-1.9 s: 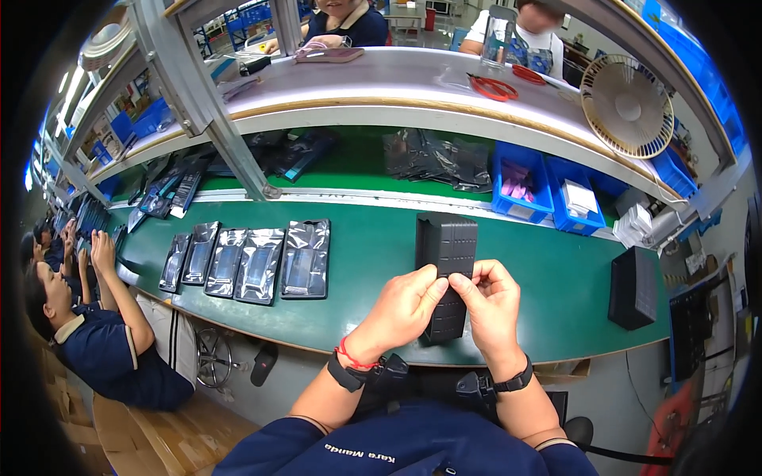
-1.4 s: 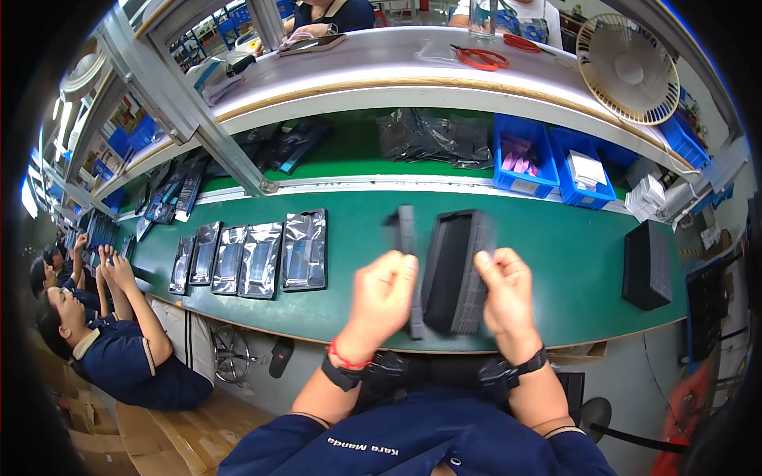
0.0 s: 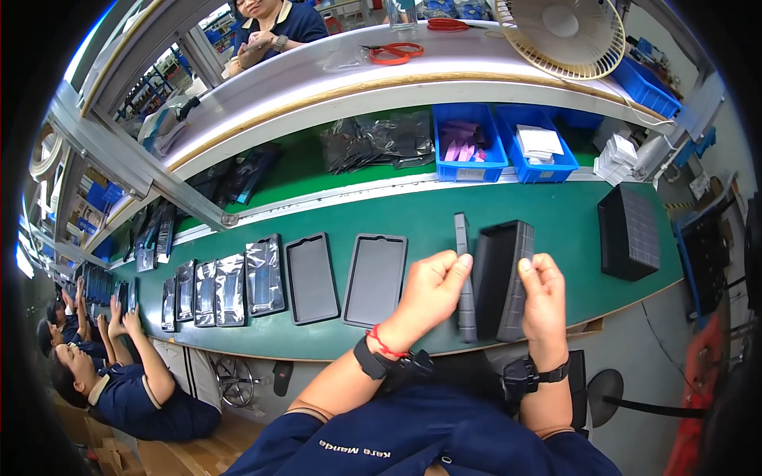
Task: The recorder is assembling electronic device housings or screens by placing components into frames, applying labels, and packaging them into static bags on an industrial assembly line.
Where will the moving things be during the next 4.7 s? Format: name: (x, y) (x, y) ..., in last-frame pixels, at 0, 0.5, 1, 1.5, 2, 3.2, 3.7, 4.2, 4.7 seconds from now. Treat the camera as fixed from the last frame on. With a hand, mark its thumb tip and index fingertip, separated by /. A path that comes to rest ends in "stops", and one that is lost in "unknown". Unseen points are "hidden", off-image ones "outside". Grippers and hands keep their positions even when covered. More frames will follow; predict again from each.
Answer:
black plastic tray: (464, 276) (324, 286) stops
black plastic tray: hidden (502, 277) (372, 281) stops
black plastic tray: hidden hidden (535, 272) (420, 261) stops
black plastic tray: hidden hidden hidden hidden (563, 267) (508, 262) (479, 262) stops
black plastic tray: (504, 280) (531, 274) (558, 271) (575, 272) hidden (597, 262) (577, 250) hidden hidden
bunch of pink adhesive strips: hidden hidden hidden hidden hidden hidden hidden (457, 145) (472, 142)
left hand: (471, 259)/(450, 286) (518, 260)/(501, 285) (552, 259)/(535, 280) (574, 260)/(559, 275) (569, 248)/(558, 267) (492, 315)/(487, 300) (464, 315)/(463, 297) (387, 311)/(379, 300) (326, 313)/(304, 300)
right hand: (520, 261)/(526, 272) (528, 259)/(529, 271) (555, 255)/(554, 263) (575, 254)/(573, 265) (622, 248)/(625, 255) (575, 247)/(571, 257) (569, 265)/(584, 244) (464, 156)/(474, 149) (467, 144)/(469, 134)

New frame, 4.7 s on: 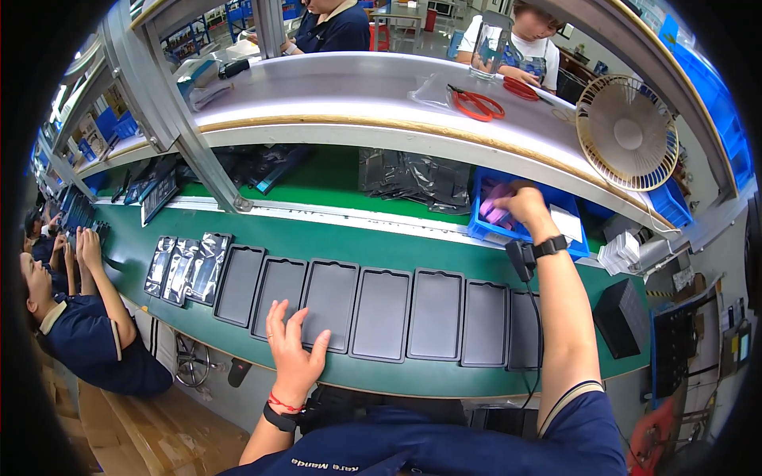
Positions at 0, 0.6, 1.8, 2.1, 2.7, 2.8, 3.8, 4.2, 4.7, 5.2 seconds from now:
bunch of pink adhesive strips: (497, 205) (311, 304) (261, 315) (279, 312) (362, 315) (355, 313) hidden hidden hidden hidden
pink adhesive strip sheet: hidden hidden (294, 318) (318, 316) (324, 311) stops
pink adhesive strip sheet: hidden hidden hidden hidden (387, 322) (421, 311) (434, 318) stops
left hand: (324, 335)/(304, 317) (302, 311)/(327, 302) (254, 321)/(264, 308) (293, 317)/(291, 300) (371, 319)/(374, 306) (363, 316)/(370, 307) (460, 376)/(471, 351) (458, 371)/(464, 351) (456, 369)/(458, 357) (453, 365)/(452, 357)
right hand: (492, 205)/(495, 196) (319, 297)/(316, 278) (295, 301)/(297, 291) (327, 298)/(331, 279) (398, 310)/(402, 304) (430, 306)/(433, 303) (494, 225)/(502, 211) (492, 226)/(498, 206) (504, 213)/(510, 200) (502, 210)/(510, 205)

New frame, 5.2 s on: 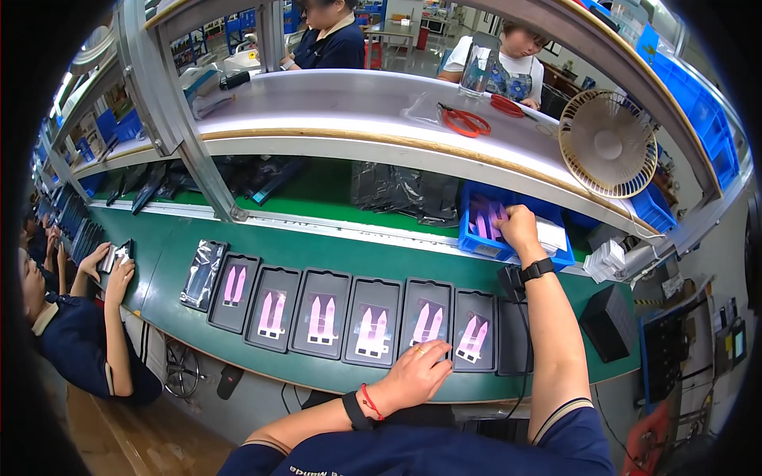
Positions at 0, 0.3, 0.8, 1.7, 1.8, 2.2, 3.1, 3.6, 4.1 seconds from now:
pink adhesive strip sheet: hidden hidden (475, 324) (513, 340) stops
pink adhesive strip sheet: (491, 221) (517, 215) (524, 318) (554, 339) stops
pink adhesive strip sheet: hidden hidden hidden (479, 237) (480, 221) (488, 218) hidden hidden hidden
stack of white paper cards: (551, 234) (551, 234) (551, 234) (551, 234) (551, 234) (542, 238) (377, 295) (220, 336) (226, 333)
white paper card: hidden hidden hidden hidden hidden hidden (401, 302) (243, 286) (228, 298)
left hand: (447, 373)/(446, 365) (447, 375)/(449, 366) (470, 332)/(474, 317) (484, 237)/(479, 235) (483, 221)/(473, 210) (493, 229)/(477, 201) (382, 300)/(398, 292) (232, 337)/(233, 324) (236, 331)/(238, 319)
right hand: (495, 224)/(503, 219) (515, 215)/(516, 212) (513, 321)/(515, 314) (556, 333)/(569, 330) (558, 308)/(572, 305) (535, 230)/(558, 224) (410, 290)/(416, 290) (257, 281)/(264, 272) (270, 304)/(275, 305)

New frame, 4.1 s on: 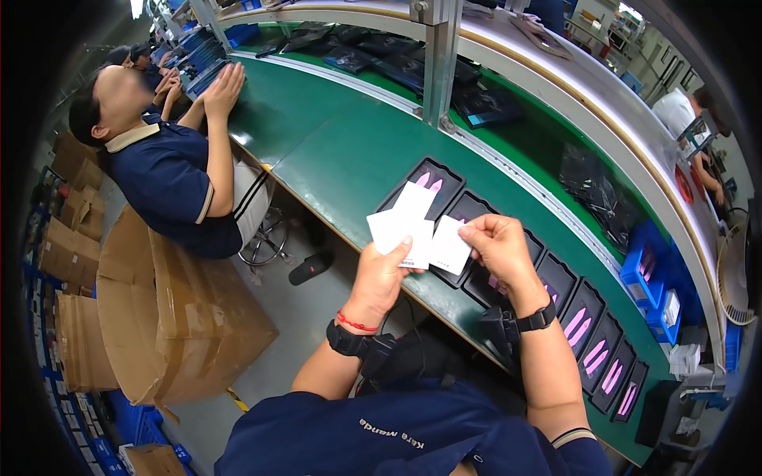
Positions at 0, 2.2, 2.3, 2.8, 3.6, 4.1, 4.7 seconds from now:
stack of white paper cards: (399, 236) (582, 307) (585, 311) (599, 332) (609, 358) (660, 304) (671, 309)
white paper card: (450, 245) (465, 243) stops
white paper card: hidden (540, 326) (545, 325) (532, 317) (510, 302) stops
white paper card: hidden hidden hidden (568, 349) (560, 341) (554, 336) (554, 336)
white paper card: hidden hidden hidden hidden (597, 371) (610, 396) (607, 379)
left hand: (413, 240)/(416, 227) (578, 320)/(578, 311) (578, 318)/(580, 313) (593, 347)/(596, 337) (605, 374)/(607, 365) (659, 307)/(667, 279) (640, 308)/(648, 294)
right hand: (460, 230)/(463, 233) (582, 329)/(583, 323) (589, 332)/(590, 326) (600, 353)/(599, 353) (613, 371)/(609, 371) (621, 397)/(634, 398) (596, 381)/(628, 377)

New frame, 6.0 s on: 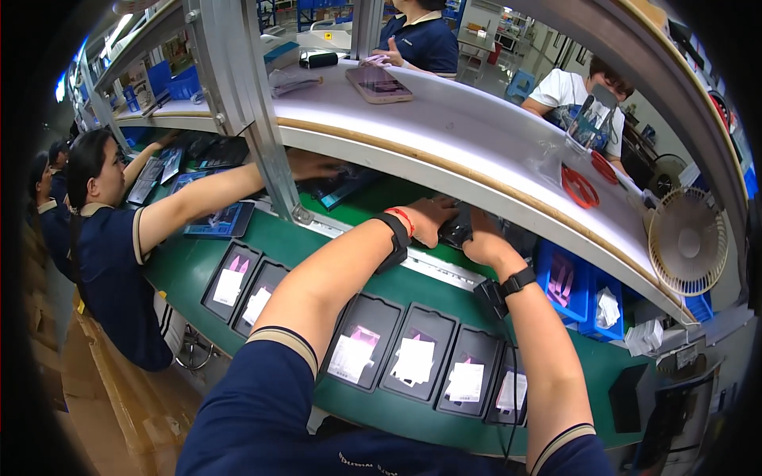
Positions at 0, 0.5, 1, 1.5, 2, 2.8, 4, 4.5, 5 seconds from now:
shiny anti-static bag: (450, 224) (434, 226) (250, 287) (236, 268) (238, 268) (221, 273) hidden hidden hidden
shiny anti-static bag: hidden hidden (454, 214) (362, 226) (263, 290) (262, 304) stops
shiny anti-static bag: hidden hidden hidden hidden hidden hidden hidden (497, 240) (475, 364)
left hand: (430, 236)/(457, 209) (419, 230)/(430, 221) (234, 307)/(246, 289) (244, 313)/(241, 282) (248, 328)/(241, 283) (276, 324)/(279, 291) (331, 354)/(357, 332) (358, 404)/(363, 354) (438, 431)/(454, 383)
right hand: (468, 244)/(472, 204) (450, 246)/(454, 201) (450, 234)/(439, 214) (353, 245)/(346, 227) (261, 319)/(256, 306) (454, 260)/(450, 224) (430, 344)/(432, 322) (499, 256)/(494, 237) (464, 406)/(464, 381)

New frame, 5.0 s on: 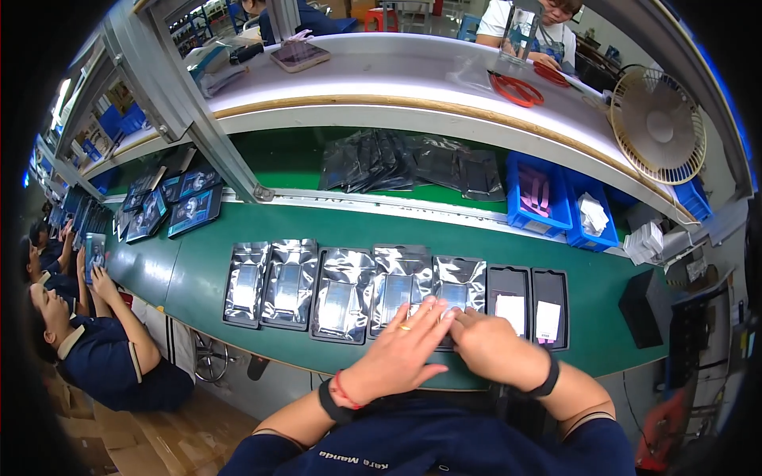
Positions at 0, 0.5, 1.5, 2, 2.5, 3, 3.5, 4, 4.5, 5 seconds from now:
shiny anti-static bag: (343, 294) (343, 294) (343, 294) (343, 294) (343, 294) (343, 294) (343, 294) (343, 294) (182, 269) hidden
shiny anti-static bag: (400, 288) (400, 288) (400, 288) (400, 288) (400, 288) (400, 288) (400, 288) (400, 288) (224, 267) (159, 277)
shiny anti-static bag: (458, 292) (457, 296) (449, 293) (449, 293) (449, 293) (449, 293) (449, 293) (428, 295) (245, 269) (188, 267)
shiny anti-static bag: hidden (445, 169) (506, 301) (502, 298) (499, 302) (506, 295) (503, 301) (480, 297) (271, 273) (239, 265)
shiny anti-static bag: hidden hidden (480, 175) (479, 171) (479, 176) (541, 262) (557, 306) (525, 300) (322, 272) (280, 269)
left hand: (443, 370)/(445, 316) (458, 368)/(464, 325) (487, 374)/(506, 323) (492, 370)/(507, 327) (492, 374)/(508, 333) (488, 367)/(503, 325) (488, 356)/(503, 321) (472, 348)/(478, 309) (232, 282)/(206, 254) (242, 275)/(234, 238)
right hand: (463, 339)/(458, 314) (440, 184)/(429, 152) (506, 264)/(498, 241) (461, 187)/(471, 170) (470, 194)/(470, 196) (569, 248)/(570, 247) (533, 342)/(534, 333) (503, 363)/(519, 307) (301, 331)/(307, 277) (624, 295)/(652, 280)

